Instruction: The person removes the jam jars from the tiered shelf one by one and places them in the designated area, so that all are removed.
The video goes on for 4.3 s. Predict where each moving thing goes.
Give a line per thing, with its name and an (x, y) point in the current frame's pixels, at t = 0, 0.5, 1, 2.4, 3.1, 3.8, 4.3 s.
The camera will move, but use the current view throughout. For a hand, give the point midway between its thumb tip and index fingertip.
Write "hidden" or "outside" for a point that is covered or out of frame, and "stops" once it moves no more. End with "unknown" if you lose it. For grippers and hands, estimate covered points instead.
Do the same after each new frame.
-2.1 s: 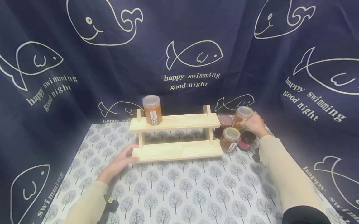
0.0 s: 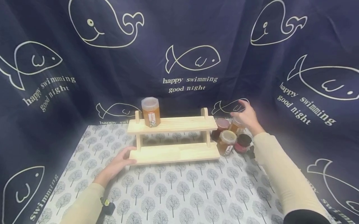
orange jam jar with translucent lid and white label: (151, 112) (151, 112) (151, 112) (152, 112) (154, 105) (195, 103) (236, 108)
right hand: (239, 107) (189, 107) (160, 111) (155, 111) (158, 105) (197, 103) (239, 109)

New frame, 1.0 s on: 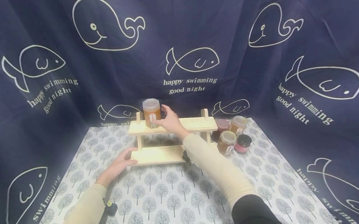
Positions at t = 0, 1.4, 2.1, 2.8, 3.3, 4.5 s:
orange jam jar with translucent lid and white label: (152, 113) (152, 113) (155, 106) (195, 104) (235, 109) (262, 134)
right hand: (161, 112) (156, 113) (159, 106) (197, 104) (239, 109) (267, 135)

